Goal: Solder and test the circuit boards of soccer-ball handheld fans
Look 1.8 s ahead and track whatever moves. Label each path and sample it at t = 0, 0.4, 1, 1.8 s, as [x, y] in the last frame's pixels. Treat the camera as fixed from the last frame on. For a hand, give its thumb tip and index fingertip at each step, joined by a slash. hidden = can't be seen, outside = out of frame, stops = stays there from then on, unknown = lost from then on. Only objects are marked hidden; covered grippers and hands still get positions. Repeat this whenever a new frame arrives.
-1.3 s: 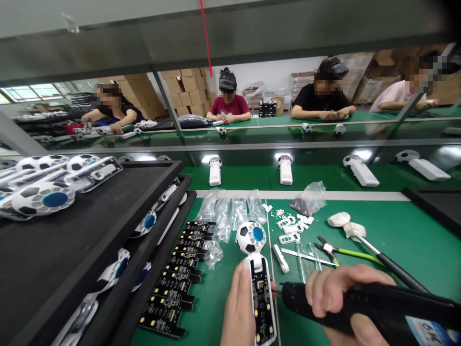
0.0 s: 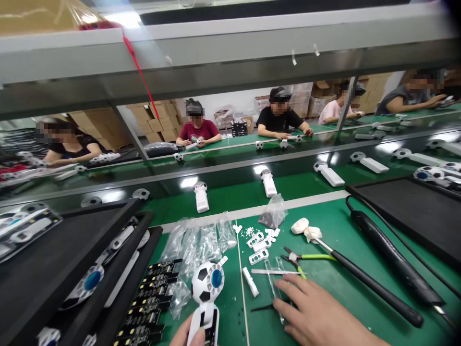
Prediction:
clear plastic cover: [278, 285] [300, 250] stops
green-handled cutting pliers: [303, 261] [302, 271] [309, 268] [309, 268]
right hand: [287, 329]/[273, 305] [327, 275]/[307, 265] [289, 271]/[273, 273] [236, 289]/[240, 295]

